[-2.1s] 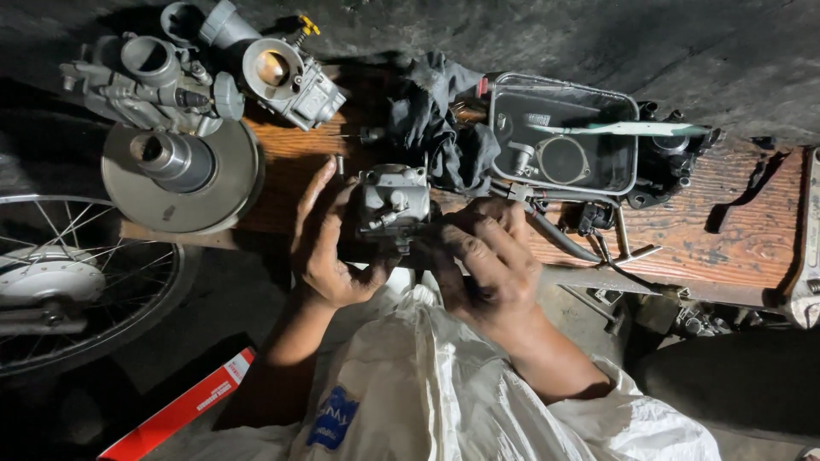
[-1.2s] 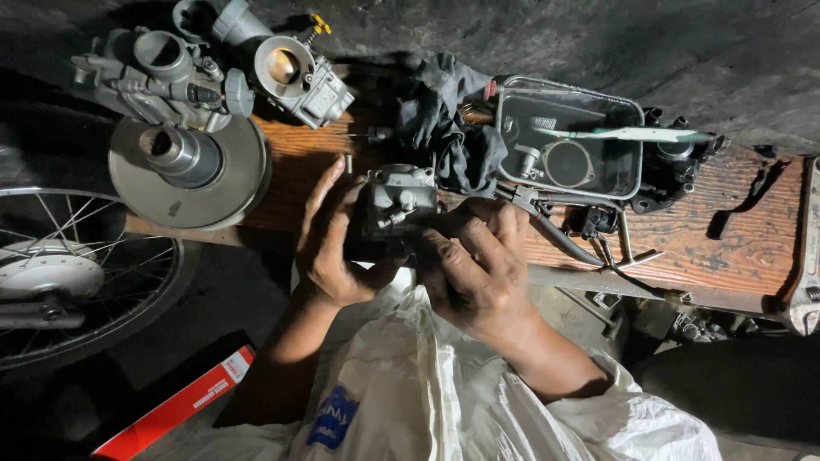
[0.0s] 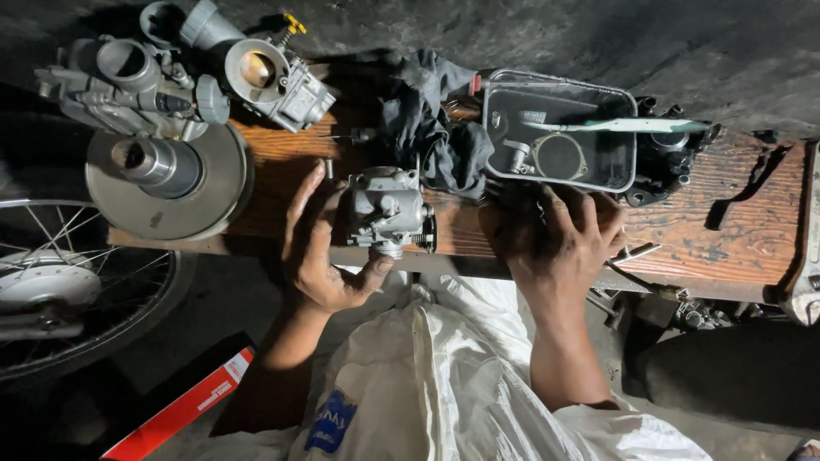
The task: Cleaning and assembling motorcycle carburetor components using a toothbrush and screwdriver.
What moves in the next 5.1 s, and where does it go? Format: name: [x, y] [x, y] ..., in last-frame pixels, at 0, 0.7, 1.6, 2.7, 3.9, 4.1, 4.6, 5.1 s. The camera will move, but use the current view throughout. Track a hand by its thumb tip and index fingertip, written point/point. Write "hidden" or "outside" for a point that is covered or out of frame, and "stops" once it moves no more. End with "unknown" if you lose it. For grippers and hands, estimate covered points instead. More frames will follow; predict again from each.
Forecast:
right hand: [533, 225]/[540, 193] [517, 241]/[543, 199] [506, 232]/[530, 188] [480, 221]/[506, 188] [498, 228]/[508, 214] [495, 225]/[503, 212] [494, 223]/[505, 203] [491, 214]/[496, 210]

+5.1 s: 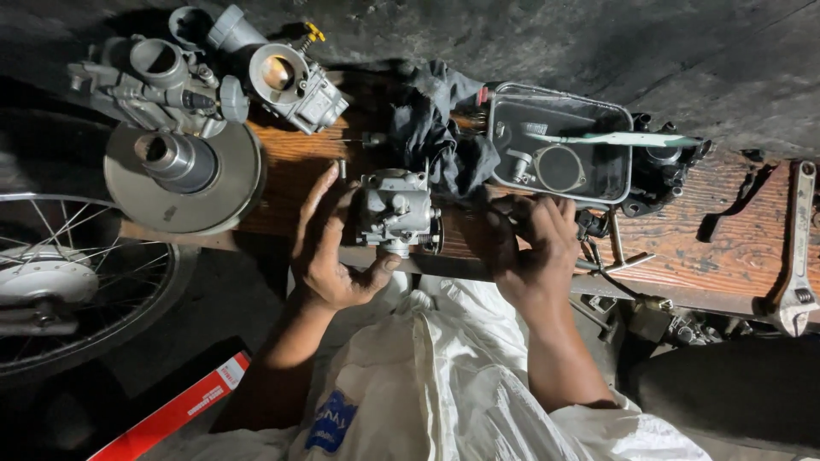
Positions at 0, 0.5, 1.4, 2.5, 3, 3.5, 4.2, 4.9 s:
small metal screw: hidden [455, 180] [371, 154] hidden hidden hidden hidden hidden
right hand: [496, 217]/[500, 213] [455, 180]/[463, 172] [385, 162]/[371, 146] [385, 183]/[377, 163] [399, 162]/[397, 156] [387, 164]/[373, 157] [393, 163]/[377, 149] [389, 171]/[379, 161]

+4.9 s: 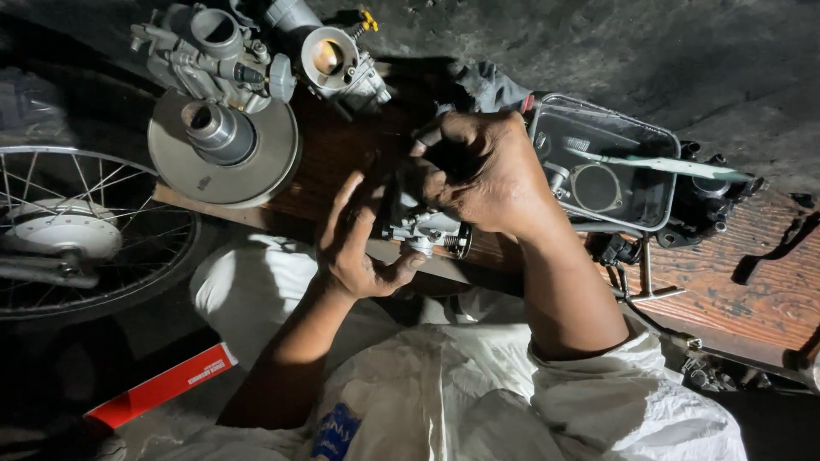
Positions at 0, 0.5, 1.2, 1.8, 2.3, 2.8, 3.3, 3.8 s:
red and black screwdriver: [528, 101] [528, 101] [528, 101] [528, 101] [528, 101] [531, 84] [494, 86] [611, 87]
right hand: [425, 167]/[416, 156] [416, 173]/[409, 159] [423, 172]/[408, 160] [613, 103]/[631, 103] [598, 102]/[604, 117] [590, 59]/[607, 52] [484, 91]/[492, 98] [653, 72]/[623, 64]

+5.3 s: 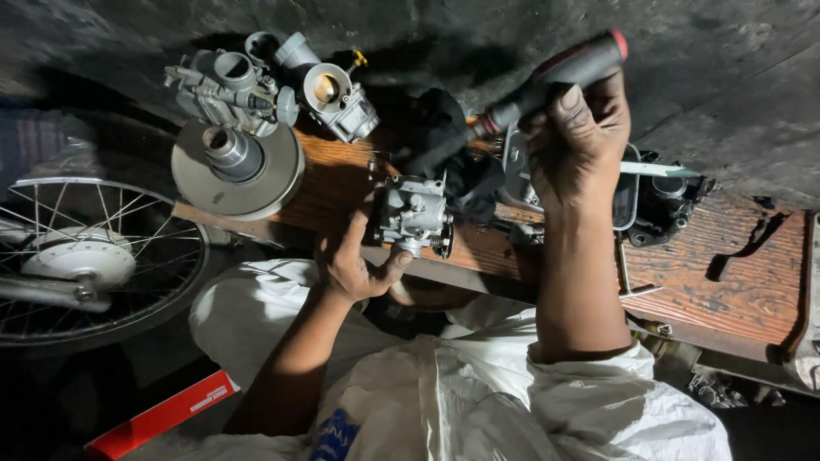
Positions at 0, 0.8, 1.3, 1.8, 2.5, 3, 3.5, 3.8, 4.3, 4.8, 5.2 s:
red and black screwdriver: [506, 115] [469, 111] [485, 61] [428, 83] [419, 89] [416, 92] [399, 116] [392, 112] [410, 115] [428, 120] [435, 109]
left hand: [405, 259]/[375, 200] [404, 259]/[373, 202] [406, 259]/[374, 196] [404, 252]/[385, 187] [403, 252]/[383, 186] [405, 252]/[385, 185] [407, 252]/[384, 182] [406, 252]/[382, 191] stops
right hand: [561, 92]/[586, 61] [465, 126]/[479, 110] [497, 79]/[512, 49] [441, 106]/[429, 62] [431, 104]/[420, 69] [413, 111]/[435, 75] [388, 156]/[419, 81] [381, 150]/[421, 61] [380, 153]/outside [457, 123]/[486, 31] [449, 132]/[482, 40]

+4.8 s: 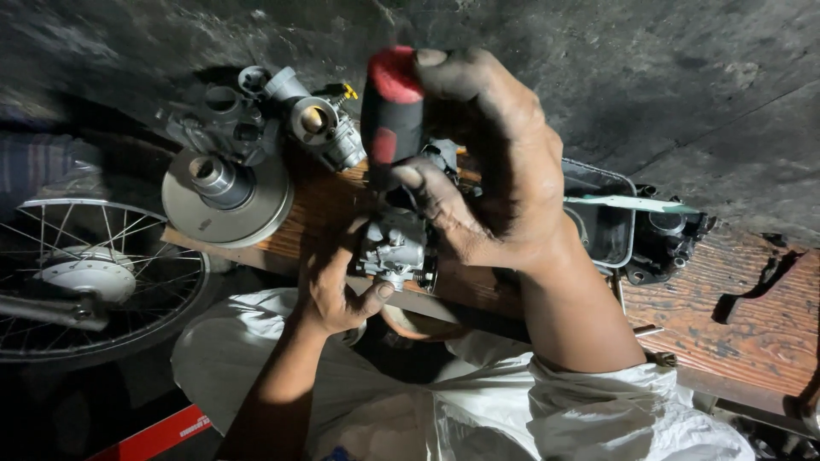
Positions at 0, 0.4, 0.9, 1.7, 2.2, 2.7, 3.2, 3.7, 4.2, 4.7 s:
red and black screwdriver: [388, 160] [395, 149] [403, 151] [407, 160] [395, 162] [397, 166] [400, 171] [406, 169] [405, 173] [399, 175]
right hand: [411, 165]/[439, 75] [400, 175]/[436, 83] [414, 172]/[448, 109] [400, 190]/[432, 120] [406, 183]/[410, 105] [417, 186]/[415, 92] [409, 201]/[411, 107] [399, 204]/[420, 99] [393, 214]/[419, 102] [423, 190]/[420, 98]

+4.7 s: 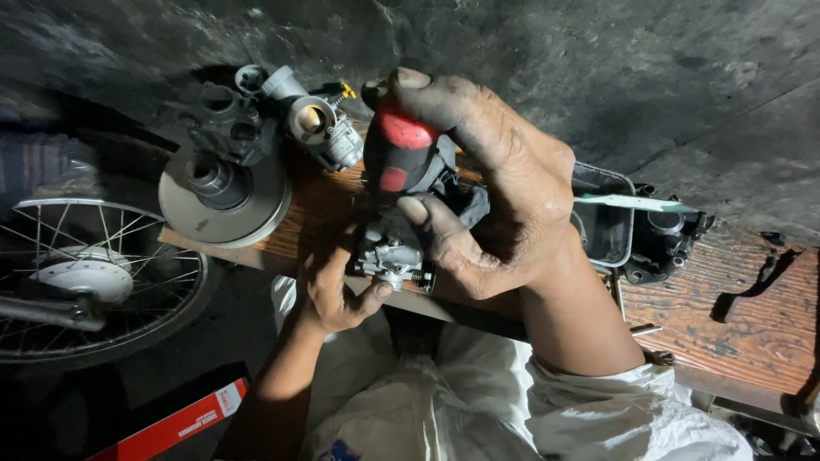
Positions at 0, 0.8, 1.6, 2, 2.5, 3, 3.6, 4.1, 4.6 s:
red and black screwdriver: [396, 177] [392, 171] [392, 174] [399, 170] [398, 173] [391, 158] [395, 152] [435, 150] [500, 145]
left hand: [385, 289]/[365, 224] [386, 288]/[366, 220] [386, 290]/[364, 223] [386, 289]/[365, 224] [384, 289]/[366, 220] [386, 290]/[365, 221] [404, 299]/[365, 218] [408, 291]/[363, 212] [419, 288]/[381, 210]
right hand: [420, 192]/[417, 98] [403, 205]/[413, 96] [394, 197]/[411, 87] [400, 202]/[414, 84] [392, 202]/[414, 97] [426, 185]/[429, 78] [406, 190]/[439, 66] [467, 167]/[518, 69] [544, 143]/[579, 50]

